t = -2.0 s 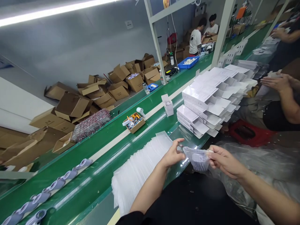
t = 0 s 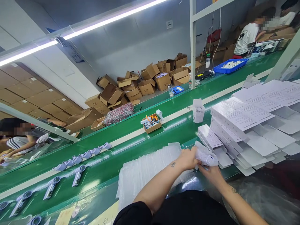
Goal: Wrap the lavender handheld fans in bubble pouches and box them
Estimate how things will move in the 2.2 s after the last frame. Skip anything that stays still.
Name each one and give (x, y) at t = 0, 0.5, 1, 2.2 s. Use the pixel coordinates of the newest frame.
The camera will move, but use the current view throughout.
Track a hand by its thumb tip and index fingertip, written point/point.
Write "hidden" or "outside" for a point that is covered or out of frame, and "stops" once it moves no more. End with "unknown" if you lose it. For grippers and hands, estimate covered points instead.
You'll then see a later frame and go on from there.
lavender fan in bubble pouch: (205, 156) (203, 152) (196, 151) hidden
white product box: (202, 165) (204, 164) (199, 158) (175, 122)
left hand: (201, 163)/(201, 151) (206, 163)/(202, 157) (198, 163)/(199, 160) (154, 180)/(157, 180)
right hand: (199, 165)/(198, 159) (199, 164)/(199, 156) (194, 162)/(198, 152) (173, 156)/(177, 151)

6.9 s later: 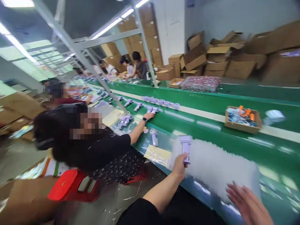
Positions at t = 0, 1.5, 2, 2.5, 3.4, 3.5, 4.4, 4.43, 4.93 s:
lavender handheld fan: (186, 149) outside outside outside outside outside outside outside outside
left hand: (185, 152)/(188, 158) outside outside outside outside outside outside outside outside

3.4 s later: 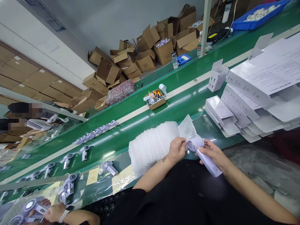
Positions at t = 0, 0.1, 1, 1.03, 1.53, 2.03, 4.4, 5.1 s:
lavender handheld fan: (204, 155) (206, 154) (204, 146) (204, 148) (203, 136) (174, 123) hidden hidden
bubble pouch: (187, 129) (189, 126) (209, 138) (208, 139) (204, 134) (173, 122) hidden hidden
white product box: (220, 112) (220, 112) (220, 112) (220, 112) (220, 112) (205, 118) (194, 91) (194, 91)
lavender handheld fan: (110, 168) (110, 168) (110, 168) (110, 168) (110, 168) (110, 168) (142, 141) (217, 144)
left hand: (186, 142)/(188, 142) (187, 142)/(189, 142) (198, 145)/(202, 145) (198, 147)/(202, 148) (203, 141)/(203, 132) (161, 120)/(161, 122) (137, 148)/(142, 149) (186, 143)/(186, 142)
right hand: (198, 147)/(199, 140) (198, 146)/(198, 138) (209, 148)/(214, 155) (210, 149)/(215, 157) (210, 128)/(208, 131) (209, 123)/(211, 123) unknown

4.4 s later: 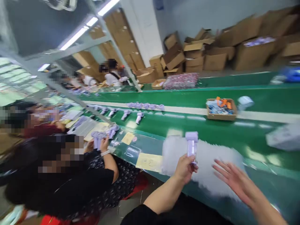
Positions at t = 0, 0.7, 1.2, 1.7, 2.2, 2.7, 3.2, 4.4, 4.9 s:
lavender handheld fan: (192, 146) outside outside outside outside outside outside outside outside
bubble pouch: hidden (261, 181) (292, 196) (298, 206) outside outside outside outside outside
left hand: (193, 156)/(194, 158) (263, 203)/(260, 200) (274, 197)/(278, 201) (285, 223)/outside outside outside outside outside outside

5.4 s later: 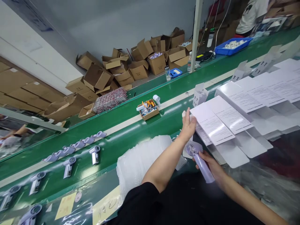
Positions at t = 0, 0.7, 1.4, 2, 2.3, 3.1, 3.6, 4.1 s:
lavender handheld fan: (201, 161) (213, 152) (210, 161) (210, 169) (213, 171) (188, 194) (165, 157) (144, 149)
bubble pouch: (191, 149) (204, 139) (200, 148) (197, 152) (192, 143) (188, 194) (164, 155) (144, 148)
white product box: (203, 132) (193, 133) (190, 133) (190, 133) (190, 133) (190, 133) (189, 134) (162, 128)
left hand: (193, 114)/(188, 108) (204, 129)/(199, 123) (196, 145)/(197, 143) (192, 156)/(194, 158) (198, 167)/(201, 169) (184, 213)/(184, 163) (159, 150)/(159, 149) (130, 147)/(131, 144)
right hand: (198, 151)/(197, 151) (209, 143)/(208, 142) (204, 151)/(205, 151) (203, 158)/(207, 158) (206, 161)/(210, 160) (194, 186)/(195, 184) (189, 146)/(187, 139) (176, 128)/(171, 126)

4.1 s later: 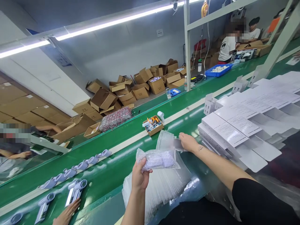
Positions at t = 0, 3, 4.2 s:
white product box: (171, 142) (168, 130) (168, 130)
lavender handheld fan: hidden (102, 220) (222, 183)
bubble pouch: hidden (182, 164) (188, 158)
left hand: (146, 159)/(146, 157) (105, 224)/outside (197, 173)/(196, 173)
right hand: (184, 141)/(180, 139) (187, 161)/(189, 161) (218, 177)/(215, 175)

